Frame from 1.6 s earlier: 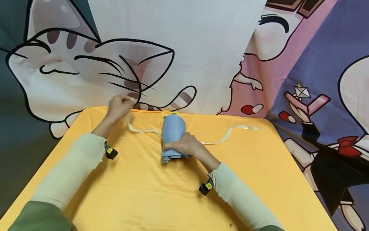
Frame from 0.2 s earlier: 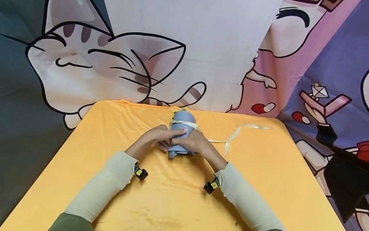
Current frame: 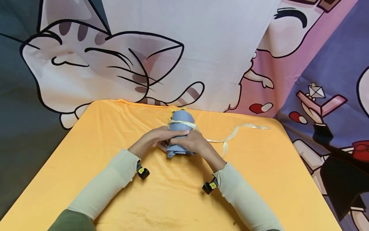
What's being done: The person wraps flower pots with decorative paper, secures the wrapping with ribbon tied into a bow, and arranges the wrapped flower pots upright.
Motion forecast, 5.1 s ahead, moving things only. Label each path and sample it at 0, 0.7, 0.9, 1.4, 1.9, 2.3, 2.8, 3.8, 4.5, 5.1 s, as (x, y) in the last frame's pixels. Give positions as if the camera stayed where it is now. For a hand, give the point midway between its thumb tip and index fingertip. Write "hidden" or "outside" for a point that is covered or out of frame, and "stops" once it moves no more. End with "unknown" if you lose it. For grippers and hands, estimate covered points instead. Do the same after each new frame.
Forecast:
right hand: (176, 142) (174, 140) (178, 143) (200, 140) (200, 141) (221, 140) (251, 136) (252, 127) (234, 116) (151, 93)

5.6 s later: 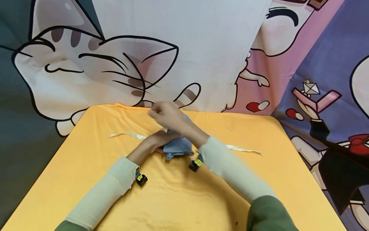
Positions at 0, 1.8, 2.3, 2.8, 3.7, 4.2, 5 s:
cream satin ribbon: (141, 137) (141, 137) (181, 125) stops
left hand: (177, 137) (167, 134) (155, 132) (162, 132) (178, 138) stops
right hand: (148, 115) (177, 144) (177, 145) (178, 144) (176, 145) (176, 146) (191, 132)

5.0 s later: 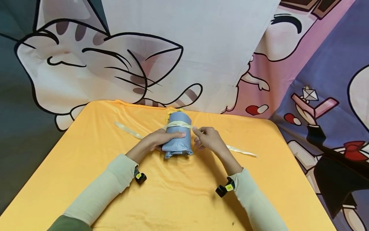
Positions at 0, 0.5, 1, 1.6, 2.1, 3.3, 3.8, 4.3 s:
right hand: (192, 132) (186, 126) (188, 127) (189, 125) (189, 124) (190, 129) stops

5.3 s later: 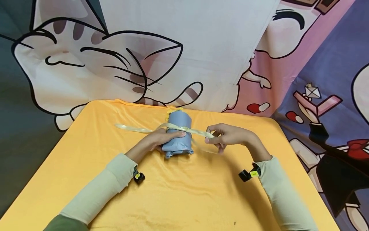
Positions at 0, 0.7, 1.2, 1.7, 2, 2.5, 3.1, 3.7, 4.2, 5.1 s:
left hand: (178, 136) (178, 135) (177, 136) (177, 135) (177, 135) (176, 134) (176, 135) (175, 135) (176, 136) (170, 132)
right hand: (208, 142) (214, 138) (188, 131) (184, 129) (184, 127) (183, 128) (180, 134) (178, 134) (176, 136) (177, 140)

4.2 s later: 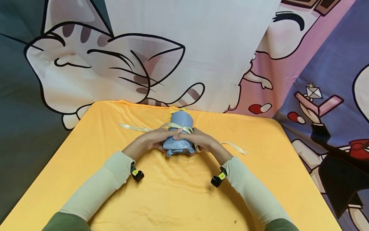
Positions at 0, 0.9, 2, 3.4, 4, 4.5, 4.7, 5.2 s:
left hand: (178, 136) (172, 131) (162, 134) (166, 126) (172, 132) (166, 132) (165, 129) (173, 123)
right hand: (178, 135) (179, 140) (197, 138) (197, 129) (182, 124) stops

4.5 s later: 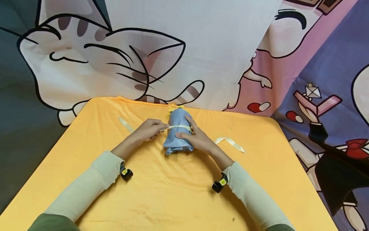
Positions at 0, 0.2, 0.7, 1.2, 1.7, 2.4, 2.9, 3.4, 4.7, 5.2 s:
left hand: (165, 130) (164, 127) (173, 121) (173, 126) (176, 123) (174, 128) (174, 128) (182, 119) (177, 122) (177, 122)
right hand: (181, 124) (181, 124) (181, 124) (181, 123) (181, 123) (181, 123) (181, 124) (181, 124) (185, 125) (220, 145)

